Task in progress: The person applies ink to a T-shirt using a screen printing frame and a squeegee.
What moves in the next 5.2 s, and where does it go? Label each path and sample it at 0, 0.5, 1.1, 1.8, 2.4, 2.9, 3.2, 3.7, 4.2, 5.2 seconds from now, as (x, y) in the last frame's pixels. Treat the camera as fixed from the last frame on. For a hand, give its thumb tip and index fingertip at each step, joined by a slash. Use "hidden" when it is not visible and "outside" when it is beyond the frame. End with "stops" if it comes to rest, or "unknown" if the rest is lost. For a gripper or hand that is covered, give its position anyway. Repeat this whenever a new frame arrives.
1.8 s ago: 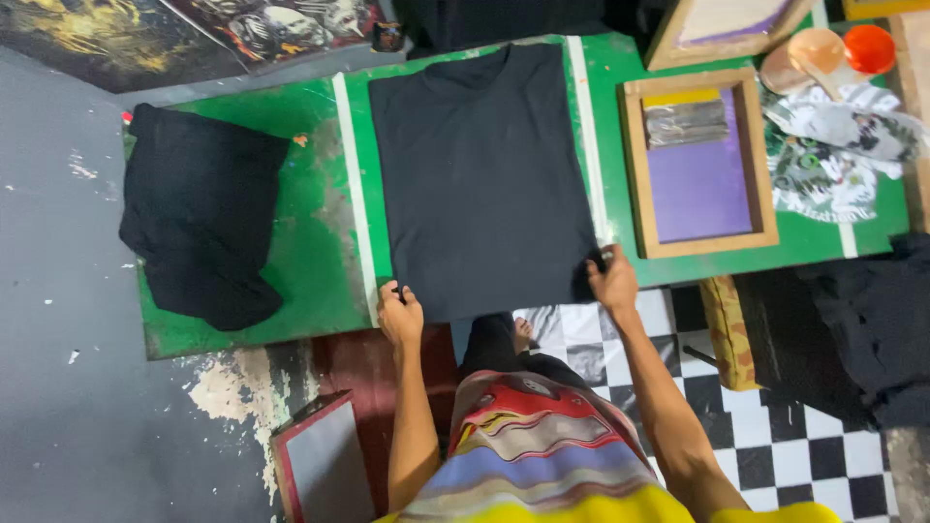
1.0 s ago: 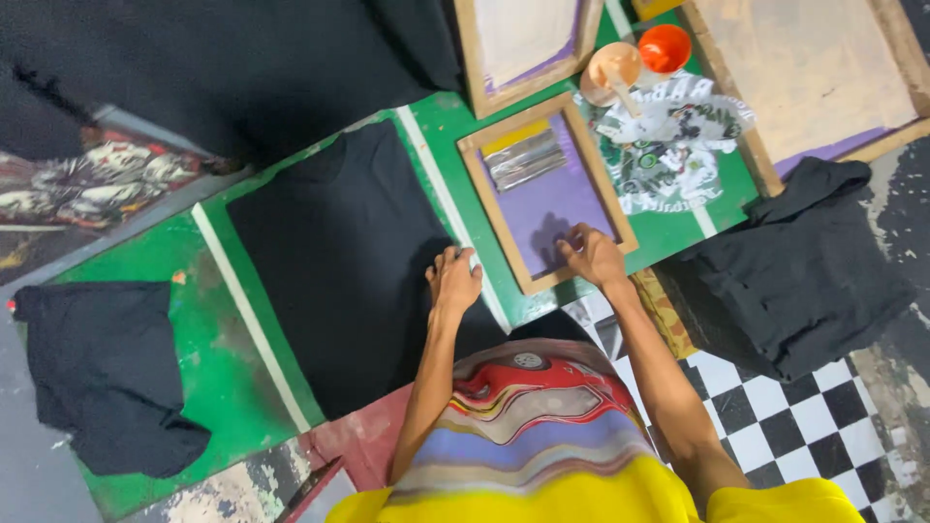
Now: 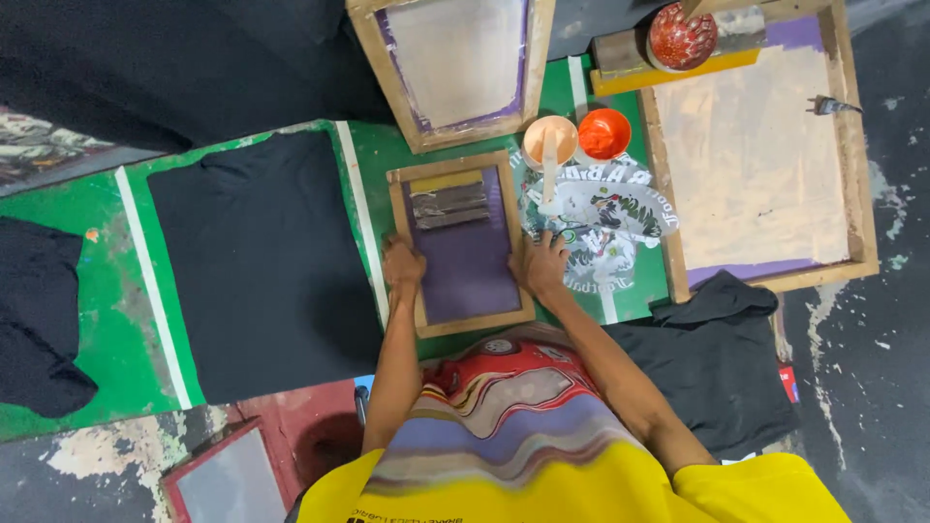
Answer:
small wooden screen printing frame with purple mesh: (461, 244) (402, 244) (272, 267) (256, 270) (249, 274) (254, 273) (258, 274) (260, 273) (261, 272) (247, 270)
squeegee with yellow blade: (449, 200) (449, 200) (449, 200) (449, 200) (449, 200) (449, 200) (449, 200) (449, 200) (449, 200) (283, 223)
left hand: (414, 254)/(398, 243) (355, 254)/(340, 238) (232, 279)/(221, 274) (223, 280)/(207, 271) (217, 282)/(203, 272) (224, 280)/(207, 265) (229, 279)/(214, 266) (229, 280)/(212, 267) (235, 279)/(218, 266) (255, 250)/(246, 208)
right hand: (509, 259)/(526, 236) (448, 262)/(467, 247) (320, 278)/(335, 268) (301, 280)/(315, 274) (292, 284)/(309, 280) (296, 284)/(313, 282) (301, 284)/(316, 284) (305, 284)/(325, 273) (304, 284)/(321, 273) (305, 277)/(300, 252)

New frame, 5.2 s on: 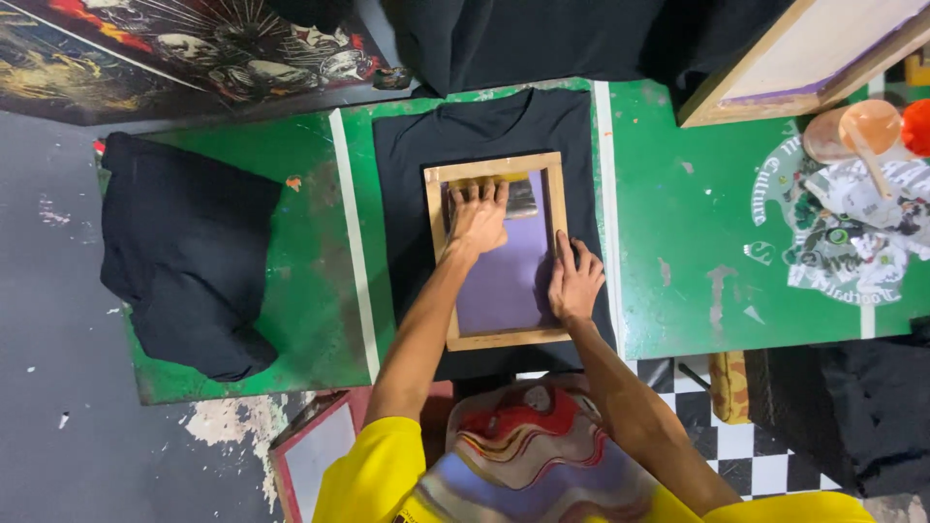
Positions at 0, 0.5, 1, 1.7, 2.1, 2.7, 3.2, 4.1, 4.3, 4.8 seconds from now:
squeegee with yellow blade: (493, 198) (494, 264) (490, 224) (497, 327) (492, 229) (495, 313) (490, 217) (493, 263) (485, 200) (491, 331)
left hand: (495, 226)/(498, 178) (497, 276)/(504, 241) (493, 238)/(497, 207) (504, 336)/(506, 308) (498, 247)/(504, 209) (504, 326)/(506, 292) (497, 235)/(502, 200) (501, 277)/(502, 249) (491, 219)/(492, 187) (498, 340)/(502, 313)

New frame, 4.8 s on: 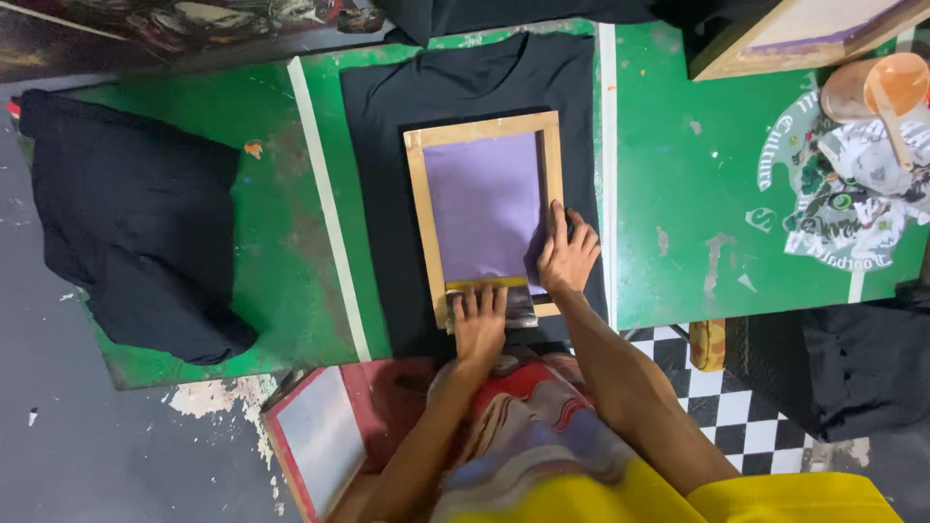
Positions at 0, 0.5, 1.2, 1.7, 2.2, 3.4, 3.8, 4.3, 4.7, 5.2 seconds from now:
small wooden screen printing frame with purple mesh: (488, 218) (488, 218) (488, 218) (485, 223) (488, 220) (485, 239) (486, 233) (478, 224) stops
squeegee with yellow blade: (490, 305) (487, 167) (477, 186) (477, 186) (477, 186) (477, 186) (477, 186) (477, 186) (471, 181) (470, 170)
left hand: (495, 309)/(499, 282) (489, 168)/(495, 136) (490, 296)/(469, 269) (446, 312)/(444, 287) (445, 310)/(450, 293) (436, 325)/(440, 301) (439, 327)/(440, 298) (445, 316)/(443, 300) (459, 211)/(478, 166) (475, 186)/(471, 141)
right hand: (551, 239)/(558, 204) (553, 238)/(558, 203) (529, 306)/(544, 258) (541, 301)/(544, 272) (538, 299)/(542, 277) (544, 320)/(548, 298) (546, 319)/(548, 297) (531, 316)/(539, 282) (537, 251)/(544, 223) (541, 255)/(543, 227)

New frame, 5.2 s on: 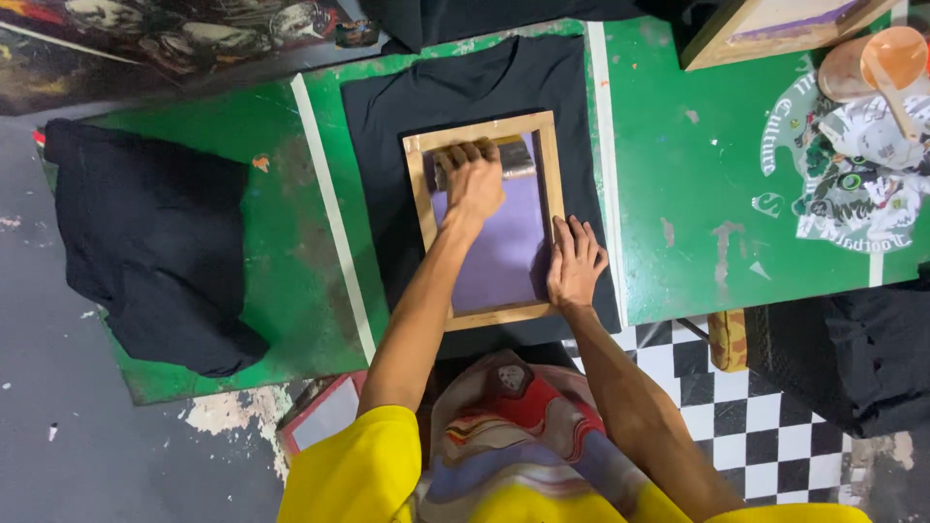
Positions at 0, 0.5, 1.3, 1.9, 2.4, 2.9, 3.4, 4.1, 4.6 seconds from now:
squeegee with yellow blade: (484, 163) (502, 283) (484, 175) (491, 227) (487, 175) (498, 278) (492, 178) (487, 187) (501, 286)
left hand: (488, 182)/(483, 137) (504, 282)/(502, 256) (488, 180)/(485, 158) (492, 232)/(494, 230) (492, 183)/(490, 160) (493, 267)/(489, 246) (494, 185)/(487, 157) (490, 200)/(486, 176) (509, 297)/(501, 265)

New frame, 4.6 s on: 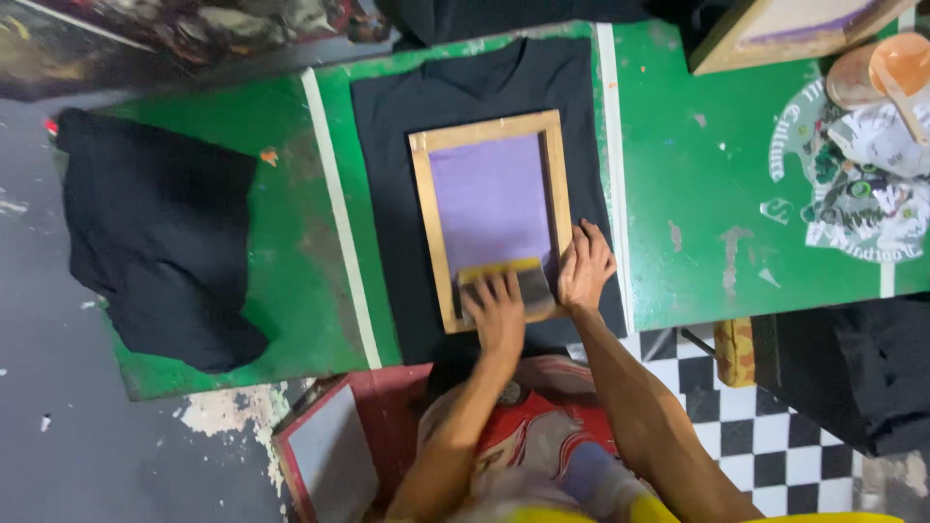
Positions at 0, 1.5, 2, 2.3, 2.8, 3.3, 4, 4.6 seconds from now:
small wooden screen printing frame with purple mesh: (494, 219) (494, 219) (485, 223) (489, 232) (491, 244) (493, 245) (492, 242) (489, 228)
squeegee with yellow blade: (504, 289) (481, 173) stops
left hand: (513, 300)/(505, 268) (489, 324)/(464, 297) (461, 319)/(450, 305) (462, 326)/(448, 311) (460, 336)/(448, 318) (460, 338)/(448, 317) (461, 334)/(451, 314) (463, 312)/(457, 292)
right hand: (572, 245)/(573, 226) (544, 285)/(558, 244) (545, 309)/(546, 285) (552, 320)/(553, 293) (561, 325)/(561, 298) (560, 324)/(563, 299) (559, 326)/(561, 302) (542, 316)/(548, 281)

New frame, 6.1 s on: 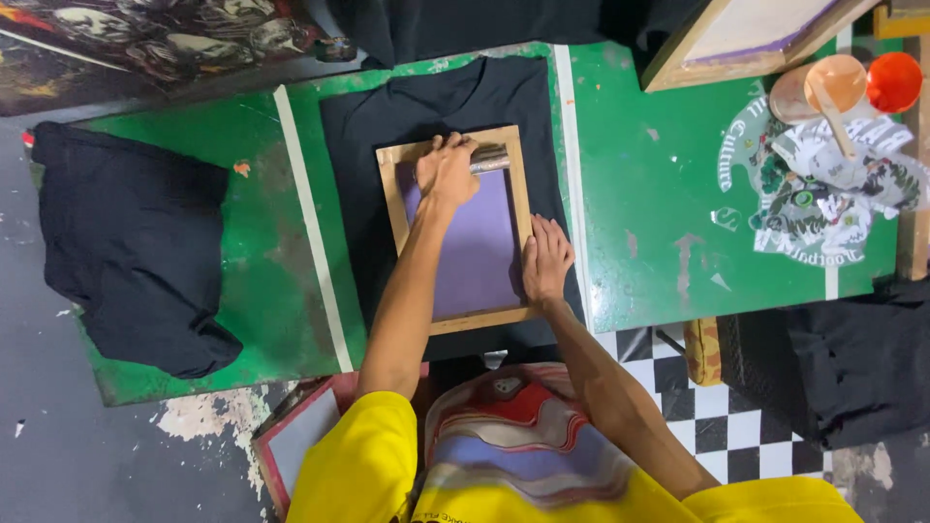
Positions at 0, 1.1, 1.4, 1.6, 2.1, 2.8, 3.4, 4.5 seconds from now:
squeegee with yellow blade: (465, 163) (463, 174) (480, 288) (484, 298) (464, 171) (475, 249) (488, 304) (489, 304)
left hand: (472, 177)/(477, 149) (470, 186)/(470, 155) (486, 299)/(491, 267) (487, 305)/(492, 282) (472, 184)/(473, 153) (477, 252)/(485, 238) (512, 321)/(498, 283) (495, 315)/(498, 287)

